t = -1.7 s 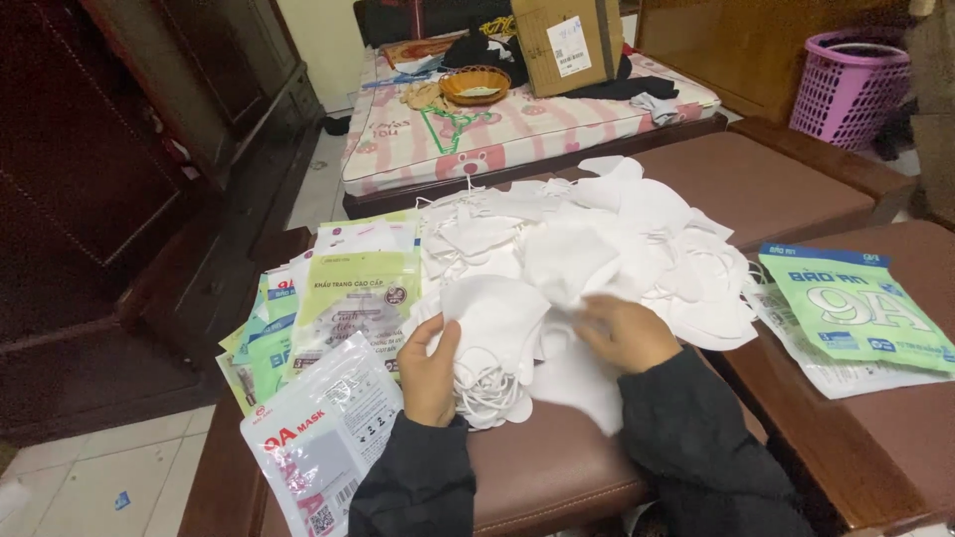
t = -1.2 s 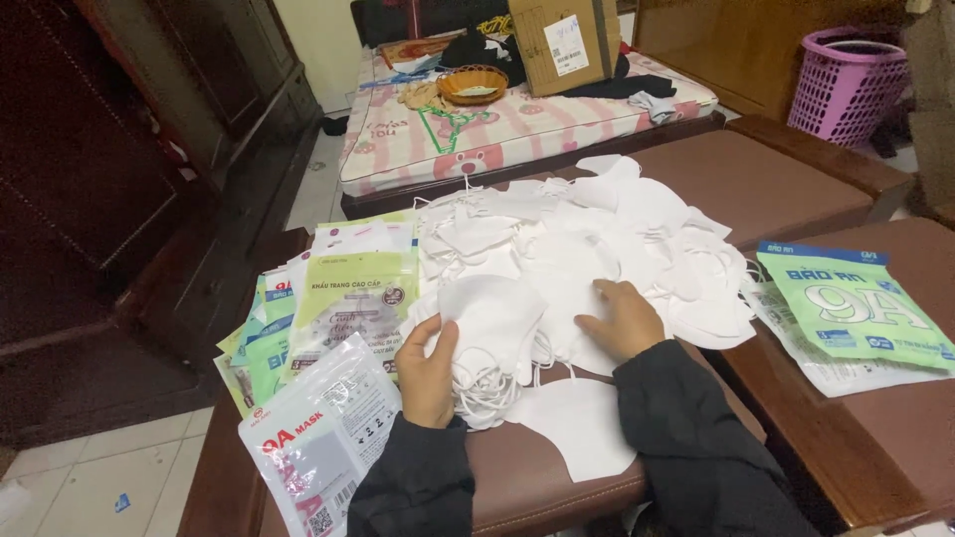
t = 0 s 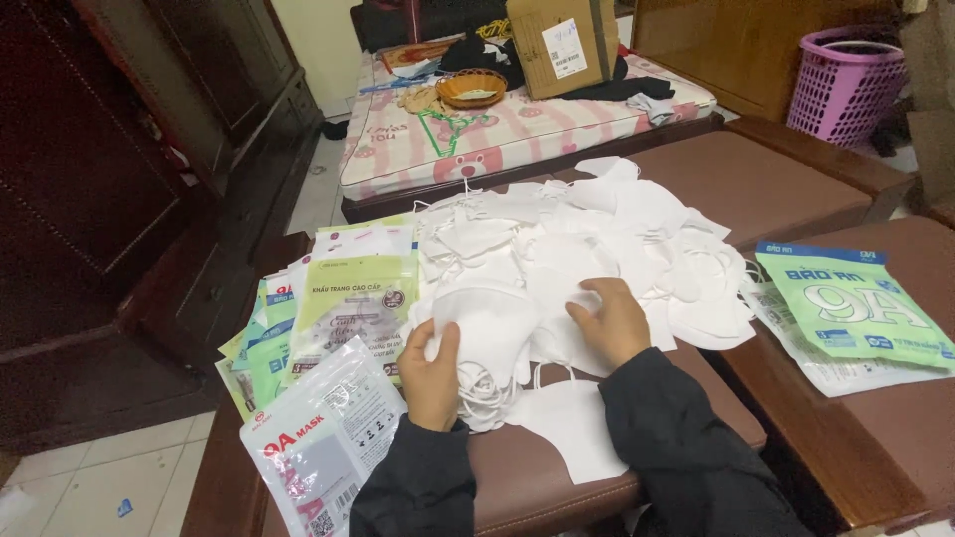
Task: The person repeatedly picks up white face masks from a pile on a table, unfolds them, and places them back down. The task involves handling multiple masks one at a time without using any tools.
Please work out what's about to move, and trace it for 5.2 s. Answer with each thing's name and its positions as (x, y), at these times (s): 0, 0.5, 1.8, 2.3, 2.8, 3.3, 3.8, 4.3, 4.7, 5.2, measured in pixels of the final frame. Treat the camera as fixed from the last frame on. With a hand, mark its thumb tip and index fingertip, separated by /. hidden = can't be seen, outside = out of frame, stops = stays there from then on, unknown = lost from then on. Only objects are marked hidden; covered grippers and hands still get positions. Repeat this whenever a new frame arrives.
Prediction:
white face mask: (567, 318) (570, 283) (484, 328) hidden hidden hidden hidden hidden hidden hidden
white face mask: (575, 424) (575, 424) (579, 425) (551, 378) (475, 332) hidden hidden hidden hidden hidden
white face mask: hidden hidden (588, 346) (588, 346) (588, 346) (582, 339) (561, 336) (480, 337) (468, 330) hidden
left hand: (457, 325)/(451, 316) (449, 331)/(449, 313) (451, 325)/(402, 298) (506, 371)/(508, 339) (447, 320)/(441, 312) (447, 322)/(438, 309) (451, 321)/(437, 306) (469, 322)/(454, 313) (438, 319)/(409, 312) (441, 323)/(377, 298)
right hand: (573, 307)/(585, 287) (606, 273)/(607, 267) (600, 426)/(627, 390) (597, 338)/(595, 312) (582, 316)/(577, 291) (603, 371)/(593, 358) (577, 309)/(577, 295) (495, 321)/(495, 311) (570, 369)/(570, 330) (586, 330)/(577, 305)

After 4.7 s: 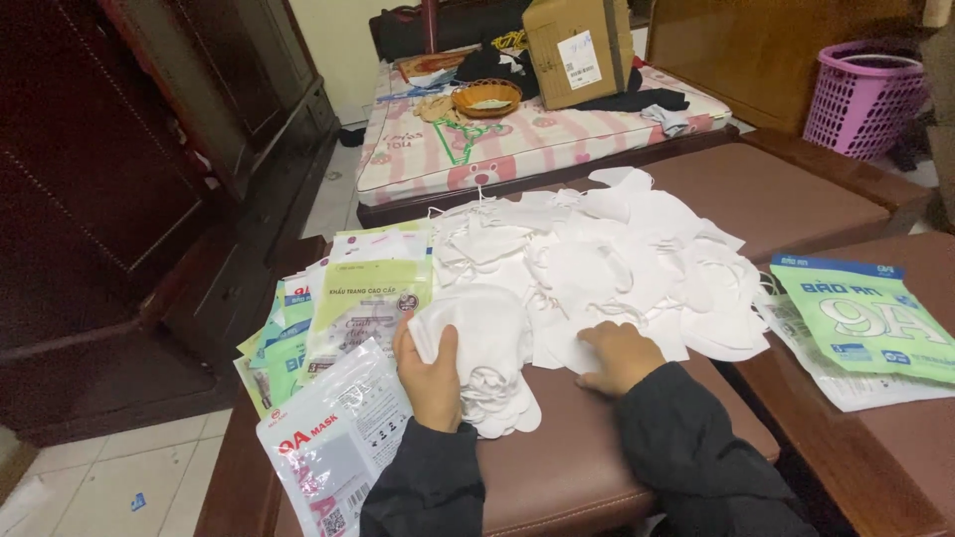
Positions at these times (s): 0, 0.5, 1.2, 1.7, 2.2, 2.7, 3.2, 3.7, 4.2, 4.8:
white face mask: (567, 342) (565, 335) (515, 348) (497, 340) hidden hidden hidden hidden hidden hidden
white face mask: hidden (579, 273) (579, 273) (586, 279) (586, 275) (575, 290) (508, 338) (486, 332) hidden hidden
white face mask: hidden hidden hidden (566, 343) (566, 343) (566, 343) (566, 343) (586, 411) (575, 433) (607, 416)
left hand: (450, 325)/(422, 316) (453, 328)/(391, 302) (469, 335)/(465, 326) (453, 331)/(447, 325) (454, 330)/(447, 323) (456, 331)/(451, 323) (466, 330)/(470, 319) (449, 330)/(447, 315) (451, 330)/(447, 316) (463, 336)/(469, 322)
right hand: (580, 378)/(581, 338) (597, 339)/(589, 314) (566, 308)/(566, 299) (595, 307)/(605, 325) (584, 310)/(588, 323) (622, 277)/(624, 266) (544, 323)/(537, 307) (597, 443)/(581, 364) (613, 467)/(587, 419) (640, 407)/(614, 387)

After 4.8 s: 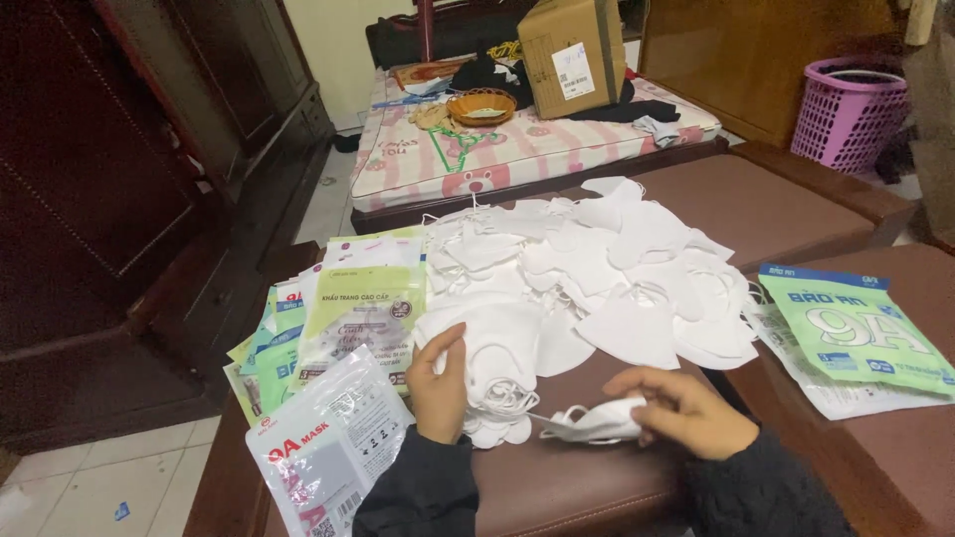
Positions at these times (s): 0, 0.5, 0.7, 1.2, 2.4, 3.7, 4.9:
stack of white face masks: (488, 365) (463, 353) stops
small bunch of white face masks: hidden (548, 353) (565, 338) (549, 356) (591, 336) (577, 342) (565, 336)
white face mask: (600, 422) (546, 333) (566, 320) hidden hidden hidden hidden
white face mask: (630, 330) (629, 327) (628, 326) (627, 324) (645, 334) (573, 331) (566, 324)
white face mask: hidden hidden hidden hidden hidden (715, 333) (672, 347)
left hand: (458, 342)/(464, 327) (522, 306)/(516, 295) (539, 297)/(526, 295) (518, 315)/(504, 317) (565, 302)/(552, 303) (520, 283)/(540, 297) (543, 307)/(530, 311)
right hand: (632, 413)/(606, 394) (587, 317)/(573, 317) (622, 300)/(619, 293) (619, 352)/(613, 326) (613, 364)/(619, 338) (597, 324)/(596, 320) (708, 296)/(713, 281)

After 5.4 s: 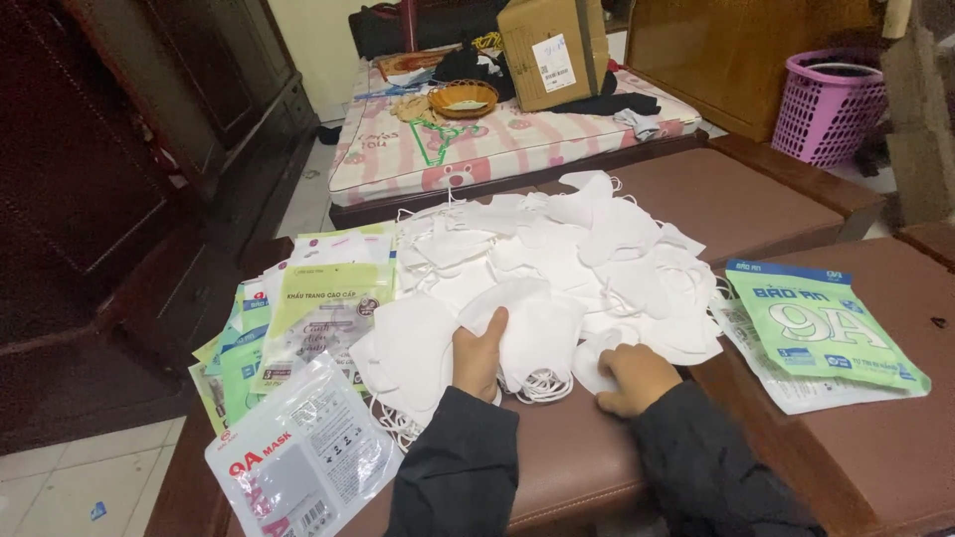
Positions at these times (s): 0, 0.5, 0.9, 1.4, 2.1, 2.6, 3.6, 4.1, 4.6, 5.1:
small bunch of white face masks: (530, 336) (529, 333) (537, 351) (537, 341) (524, 335) (522, 328) (543, 339) (520, 327) (502, 322) (503, 325)
white face mask: (603, 361) (623, 314) (555, 336) (540, 325) hidden hidden hidden hidden hidden hidden
white face mask: hidden hidden hidden (616, 319) (592, 320) (608, 294) (541, 312) (502, 304) hidden hidden
left hand: (505, 305)/(494, 310) (505, 304)/(497, 309) (521, 303)/(514, 307) (519, 308)/(492, 296) (489, 295)/(460, 292) (502, 305)/(472, 294) (539, 319)/(472, 276) (476, 306)/(475, 289) (454, 301)/(467, 297) (476, 298)/(476, 293)
right hand: (600, 395)/(605, 371) (659, 302)/(657, 277) (578, 300)/(578, 290) (630, 293)/(628, 285) (561, 346)/(580, 316) (666, 279)/(662, 277) (566, 305)/(579, 284) (602, 294)/(604, 281) (555, 349)/(570, 324) (585, 330)/(590, 327)

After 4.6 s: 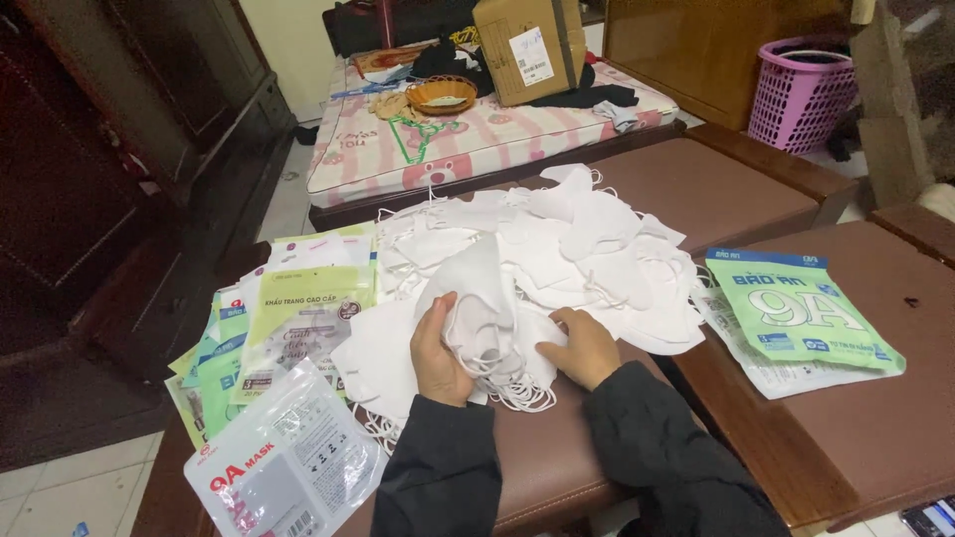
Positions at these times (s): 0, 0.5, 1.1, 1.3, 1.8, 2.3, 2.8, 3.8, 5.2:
small bunch of white face masks: (485, 321) (485, 324) (482, 322) (481, 321) (501, 341) (495, 333) (494, 330) (484, 328) (487, 327)
white face mask: (542, 340) (546, 344) (544, 346) (552, 326) (528, 331) (500, 310) (500, 308) hidden hidden
white face mask: hidden hidden hidden hidden hidden (558, 321) (556, 323) (584, 281) (487, 304)
left hand: (436, 301)/(448, 296) (457, 298)/(457, 293) (460, 299)/(461, 295) (458, 299)/(458, 293) (499, 311)/(506, 318) (462, 309)/(464, 288) (462, 306)/(465, 289) (448, 307)/(447, 289) (459, 309)/(461, 292)
right hand: (538, 346)/(553, 320) (568, 325)/(573, 322) (551, 343)/(558, 331) (578, 296)/(580, 291) (557, 301)/(559, 295) (536, 345)/(549, 308) (541, 347)/(557, 308) (637, 271)/(637, 264) (532, 334)/(545, 327)

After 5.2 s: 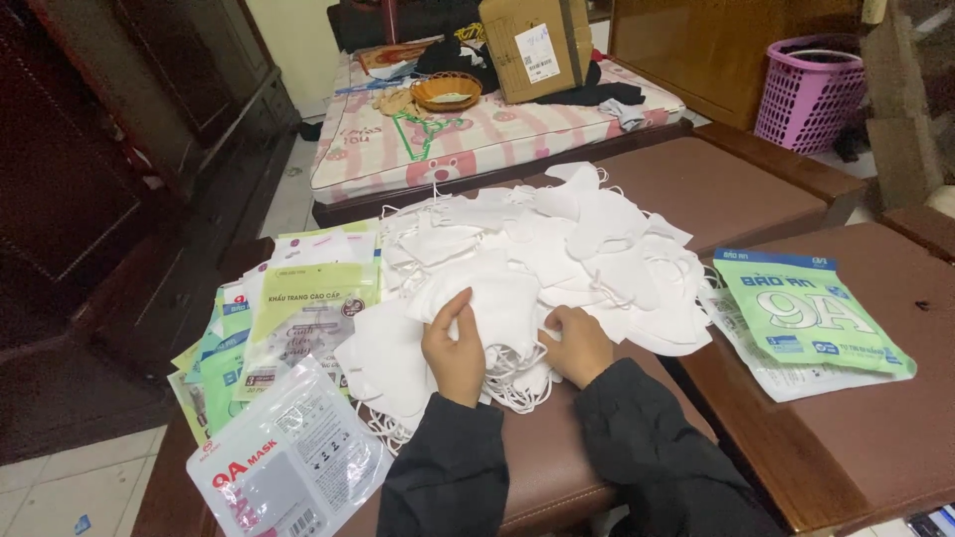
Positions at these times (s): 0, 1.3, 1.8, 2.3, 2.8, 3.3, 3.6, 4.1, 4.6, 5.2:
small bunch of white face masks: (492, 325) (495, 333) (495, 332) (491, 330) (495, 329) (484, 321) (483, 319) (490, 334) (499, 345) (497, 334)
white face mask: (552, 336) (503, 313) (495, 310) hidden hidden hidden hidden hidden hidden hidden
white face mask: hidden hidden (550, 337) (576, 278) (496, 307) (481, 297) hidden hidden hidden hidden
white face mask: hidden hidden hidden hidden hidden (544, 325) (548, 318) (538, 292) (519, 312) (497, 310)
left hand: (464, 308)/(466, 290) (469, 301)/(464, 298) (463, 297)/(459, 295) (467, 299)/(462, 294) (467, 294)/(462, 292) (454, 300)/(426, 288) (451, 303)/(415, 284) (464, 294)/(466, 290) (454, 286)/(482, 289) (466, 296)/(465, 296)
right hand: (537, 334)/(550, 326) (555, 300)/(558, 294) (538, 346)/(543, 338) (605, 273)/(614, 258) (549, 295)/(560, 278) (539, 340)/(559, 309) (547, 322)/(556, 313) (564, 290)/(564, 290) (540, 311)/(541, 315) (549, 303)/(551, 301)

